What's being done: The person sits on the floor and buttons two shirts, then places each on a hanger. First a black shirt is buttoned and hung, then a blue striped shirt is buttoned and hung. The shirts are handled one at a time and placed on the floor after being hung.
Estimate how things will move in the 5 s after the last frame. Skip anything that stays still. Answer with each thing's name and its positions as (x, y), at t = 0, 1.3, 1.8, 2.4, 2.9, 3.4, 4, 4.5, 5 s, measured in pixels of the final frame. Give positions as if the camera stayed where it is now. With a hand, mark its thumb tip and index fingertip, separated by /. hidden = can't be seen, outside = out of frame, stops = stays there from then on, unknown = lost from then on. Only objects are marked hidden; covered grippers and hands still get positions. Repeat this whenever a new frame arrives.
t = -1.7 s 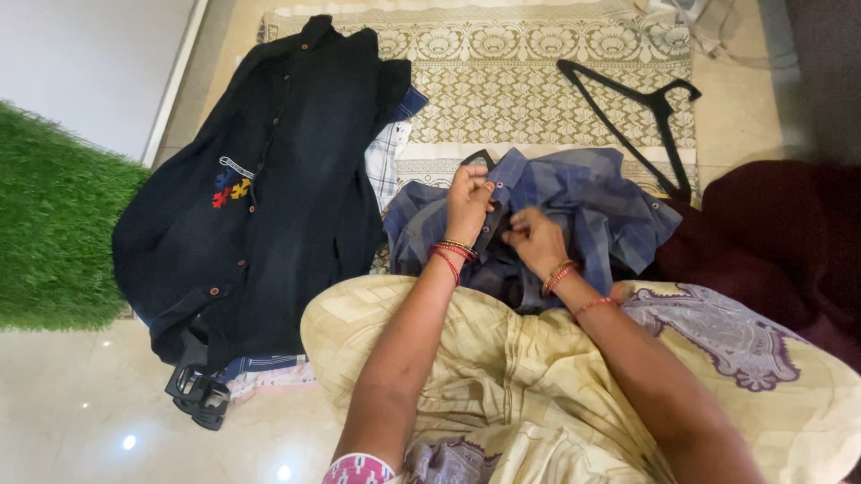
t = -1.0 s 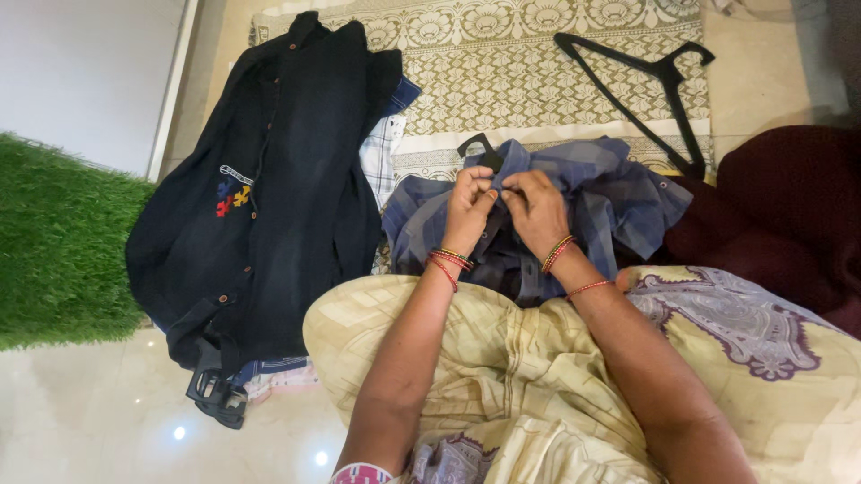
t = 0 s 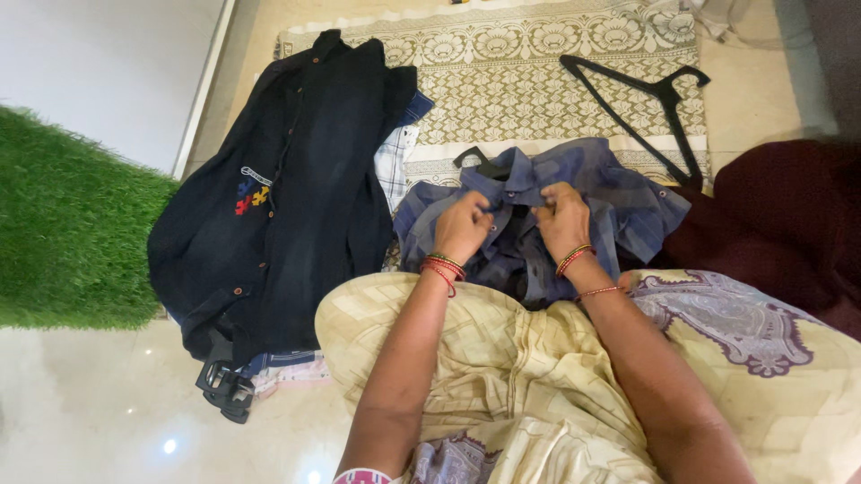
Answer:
left hand: (487, 217)/(482, 205) (500, 219)/(499, 217) (501, 212)/(499, 210) (498, 214)/(502, 212) (494, 213)/(496, 207) (494, 197)/(495, 184) (486, 182)/(480, 167) (484, 206)/(477, 202) (473, 203)/(469, 198)
right hand: (538, 207)/(546, 193) (518, 214)/(515, 199) (513, 218)/(516, 201) (508, 217)/(512, 199) (506, 221)/(508, 194) (510, 211)/(518, 195) (522, 222)/(520, 198) (528, 213)/(532, 202) (538, 205)/(540, 191)

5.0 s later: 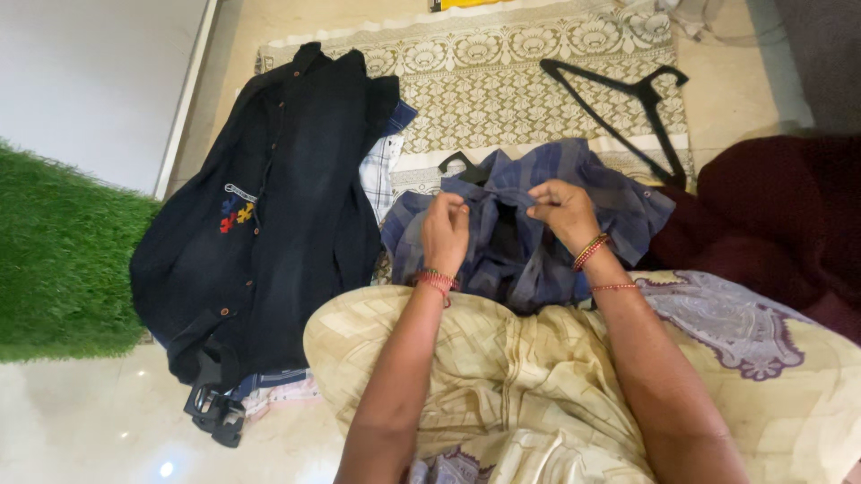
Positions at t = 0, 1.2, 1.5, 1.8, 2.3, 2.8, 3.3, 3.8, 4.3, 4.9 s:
left hand: (467, 213)/(463, 208) (501, 249)/(506, 239) (516, 265)/(516, 257) (521, 268)/(521, 262) (501, 233)/(495, 233) (499, 225)/(498, 228) (499, 225)/(497, 225) (493, 223)/(497, 223) (492, 225)/(489, 210) (456, 206)/(444, 203)
right hand: (531, 214)/(532, 200) (560, 210)/(569, 205) (555, 212)/(567, 208) (554, 215)/(559, 218) (519, 221)/(524, 213) (509, 224)/(512, 218) (516, 226)/(511, 226) (503, 228)/(509, 224) (503, 230)/(506, 233) (513, 269)/(519, 278)

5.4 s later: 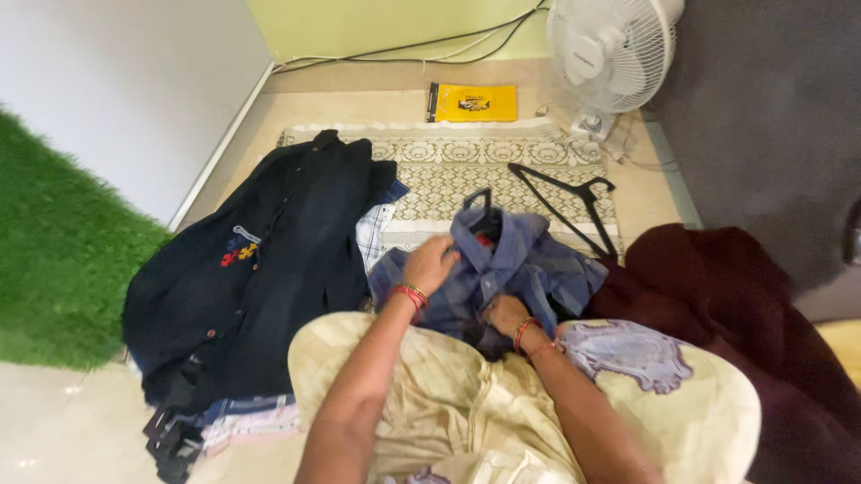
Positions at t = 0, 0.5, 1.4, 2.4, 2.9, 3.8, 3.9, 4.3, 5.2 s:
blue striped shirt with black hanger: (495, 280) (540, 241) (530, 157) (452, 228) (454, 241) (453, 245) stops
left hand: (457, 255)/(452, 243) (512, 178)/(510, 168) (423, 91)/(410, 81) (358, 193)/(350, 186) (461, 273)/(470, 266) (464, 287)/(460, 283) (462, 285)/(460, 282) (465, 275)/(463, 276) (460, 274)/(461, 273)
right hand: (482, 313)/(484, 310) (503, 291)/(511, 277) (521, 280)/(543, 232) (501, 270)/(503, 261) (499, 278)/(504, 270) (479, 268)/(478, 264) (477, 270)/(478, 265) (473, 268)/(476, 264) (468, 272)/(468, 273)

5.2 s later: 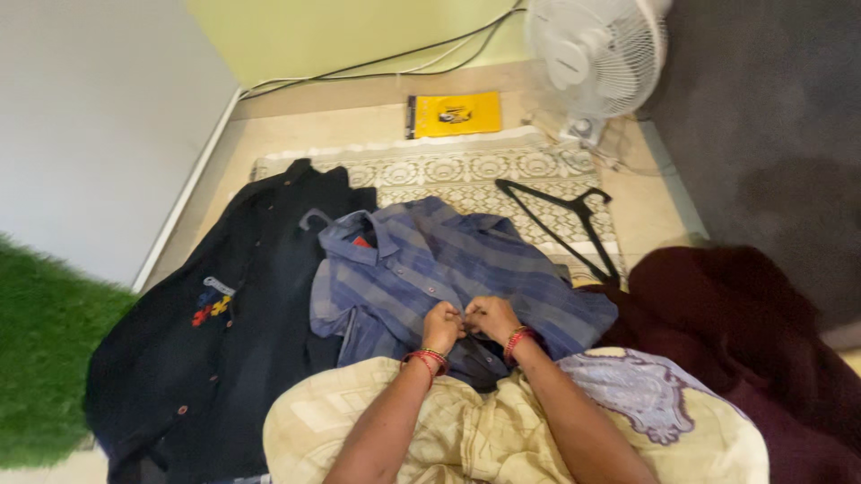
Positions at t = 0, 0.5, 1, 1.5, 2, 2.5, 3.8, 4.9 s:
left hand: (460, 315)/(461, 314) (464, 314)/(457, 318) (457, 313)/(451, 317) (457, 309)/(455, 312) (441, 290)/(436, 292) (466, 321)/(461, 315) (475, 314)/(474, 311) (470, 309)/(469, 306)
right hand: (469, 316)/(469, 316) (465, 321)/(469, 316) (460, 318)/(464, 318) (464, 318)/(468, 318) (470, 318)/(477, 314) (493, 305)/(491, 300) (482, 308)/(482, 303) (477, 311)/(478, 306)

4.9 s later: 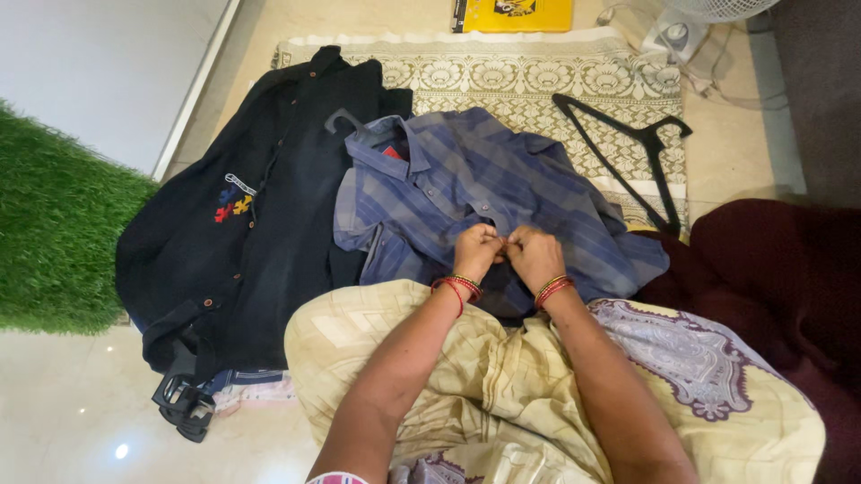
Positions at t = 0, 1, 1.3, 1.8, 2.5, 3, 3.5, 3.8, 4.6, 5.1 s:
left hand: (502, 238)/(500, 235) (486, 214)/(481, 209) (496, 215)/(492, 203) (504, 234)/(507, 227) (553, 274)/(541, 257) (542, 248)/(532, 250) (552, 243)/(549, 242) (541, 243)/(534, 234) (542, 256)/(541, 252) (532, 245)/(533, 248)
right hand: (511, 242)/(513, 237) (533, 240)/(534, 224) (533, 232)/(533, 213) (557, 222)/(559, 215) (580, 237)/(577, 221) (586, 222)/(589, 218) (572, 241)/(566, 226) (577, 247)/(571, 226) (559, 246)/(561, 214) (545, 248)/(548, 223)

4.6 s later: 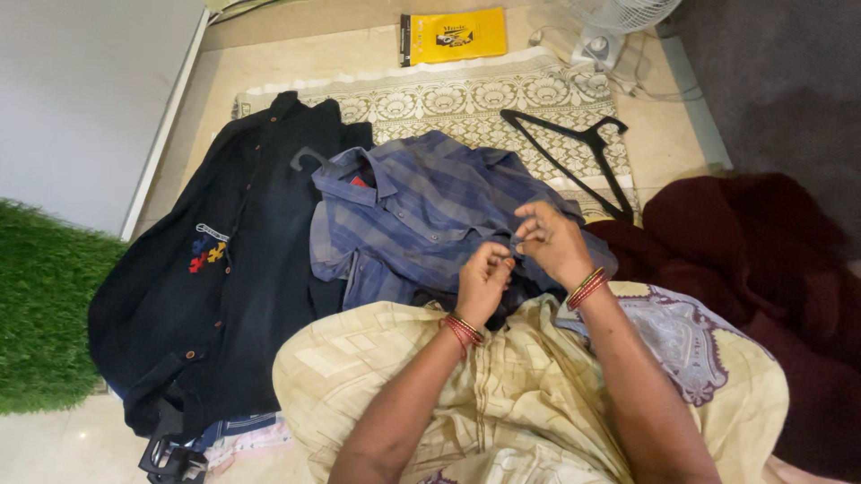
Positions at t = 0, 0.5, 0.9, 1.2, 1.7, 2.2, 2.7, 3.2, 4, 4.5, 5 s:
left hand: (509, 259)/(508, 255) (498, 250)/(500, 253) (504, 250)/(504, 249) (505, 251)/(507, 239) (502, 247)/(500, 243) (497, 249)/(496, 246) (493, 253)/(497, 246) (490, 248)/(493, 245) (491, 246)/(489, 238) (480, 207)/(474, 196) (477, 209)/(475, 201)
right hand: (522, 247)/(518, 217) (509, 251)/(508, 227) (515, 247)/(517, 225) (521, 239)/(530, 213) (511, 244)/(515, 222) (510, 244)/(511, 226) (504, 252)/(505, 229) (501, 255)/(501, 236) (505, 248)/(509, 233) (511, 244)/(522, 226) (530, 227)/(546, 210)

